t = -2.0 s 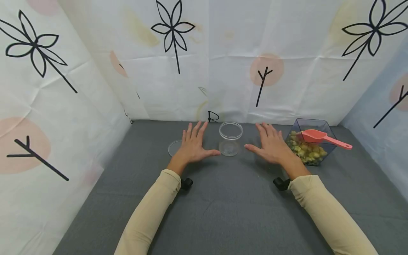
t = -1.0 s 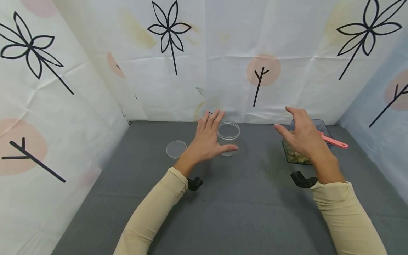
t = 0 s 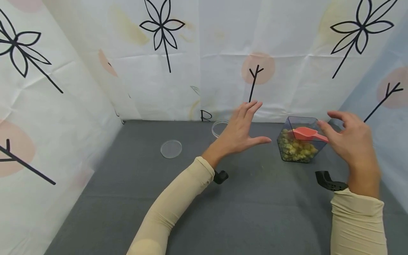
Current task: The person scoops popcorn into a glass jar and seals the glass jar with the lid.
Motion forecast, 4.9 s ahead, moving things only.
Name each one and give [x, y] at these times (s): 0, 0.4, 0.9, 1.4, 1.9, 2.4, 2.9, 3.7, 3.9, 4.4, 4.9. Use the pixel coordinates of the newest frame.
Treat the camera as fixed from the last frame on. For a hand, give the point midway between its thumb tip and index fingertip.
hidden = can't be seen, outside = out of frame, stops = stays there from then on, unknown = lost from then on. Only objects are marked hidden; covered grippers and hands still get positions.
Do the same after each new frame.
pink plastic scoop: [310, 135] [310, 135] [310, 135] [318, 129] [330, 121] [328, 121] [329, 122] [324, 123] [321, 124] [317, 126] [314, 129]
left hand: [266, 121] [286, 123] [292, 124] [299, 124] [302, 125] stops
right hand: [327, 117] [331, 124] [332, 132] [329, 130] [338, 117] [338, 118] [338, 118] [325, 121] [323, 122] [326, 122] [325, 125]

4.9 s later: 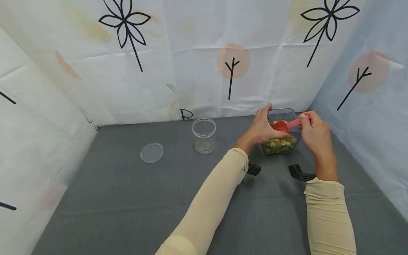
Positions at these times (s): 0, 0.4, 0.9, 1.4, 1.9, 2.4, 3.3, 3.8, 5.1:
pink plastic scoop: [288, 125] [286, 126] [288, 125] [288, 127] [291, 126] [294, 125] [300, 119] [303, 117] [294, 108]
scoopful of yellow popcorn: hidden hidden hidden [281, 130] [280, 128] [280, 124] [287, 117] [290, 115] [281, 107]
left hand: [281, 118] [281, 118] [281, 119] [281, 118] [281, 118] [281, 118] [280, 118] [280, 117] [261, 111]
right hand: [302, 115] [301, 117] [305, 117] [306, 118] [310, 119] [314, 120] [323, 119] [326, 118] [320, 108]

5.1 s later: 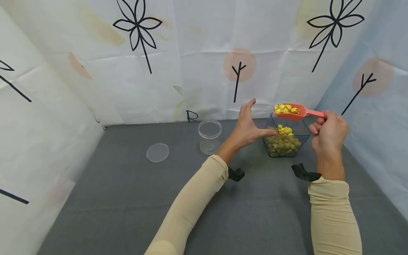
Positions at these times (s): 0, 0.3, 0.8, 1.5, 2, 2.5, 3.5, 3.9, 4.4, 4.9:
pink plastic scoop: [300, 112] [293, 110] [273, 109] [249, 111] [240, 114] [236, 118] [230, 121] [228, 120] stops
scoopful of yellow popcorn: [286, 110] [279, 107] [260, 108] [236, 110] [228, 114] [224, 118] [218, 123] [214, 127] [209, 147] [209, 147]
left hand: [266, 113] [255, 111] [231, 111] [213, 119] [213, 120] [213, 122] stops
right hand: [325, 112] [317, 109] [295, 107] [269, 107] [260, 109] [254, 111] [247, 112] [245, 111] stops

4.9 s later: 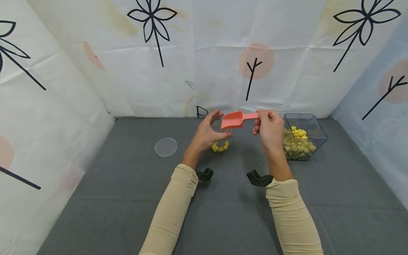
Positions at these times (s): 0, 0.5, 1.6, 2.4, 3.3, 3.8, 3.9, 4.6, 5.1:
pink plastic scoop: [239, 118] [246, 115] [296, 104] [321, 111] [319, 124] [318, 127] [318, 128] [316, 128] [312, 132]
left hand: [225, 122] [226, 121] [245, 111] [282, 116] [302, 122] stops
right hand: [258, 111] [267, 110] [323, 97] [349, 104] [342, 115] [338, 117] [338, 117] [330, 117] [326, 120]

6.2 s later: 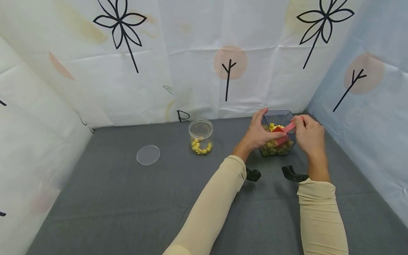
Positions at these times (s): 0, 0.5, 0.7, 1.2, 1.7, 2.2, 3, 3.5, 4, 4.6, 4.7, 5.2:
right hand: [297, 117] [296, 119] [295, 118] [299, 117] [295, 119] [304, 115] [293, 116] [293, 117] [297, 118] [300, 118] [301, 117] [306, 120]

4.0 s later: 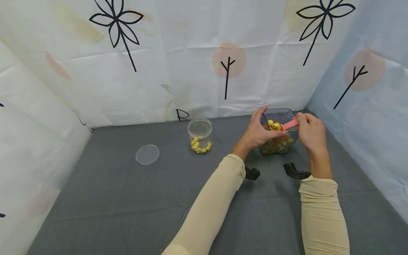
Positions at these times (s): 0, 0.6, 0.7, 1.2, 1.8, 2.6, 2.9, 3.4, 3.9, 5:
pink plastic scoop: [284, 127] [284, 127] [286, 126] [289, 126] [293, 124] [292, 124] [296, 123] [301, 121] [301, 118] [283, 107]
scoopful of yellow popcorn: [274, 126] [274, 127] [274, 127] [277, 128] [277, 124] [278, 125] [281, 123] [286, 119] [286, 116] [268, 106]
right hand: [297, 116] [301, 115] [302, 115] [306, 118] [313, 119] [313, 118] [318, 117] [323, 118] [325, 116] [305, 106]

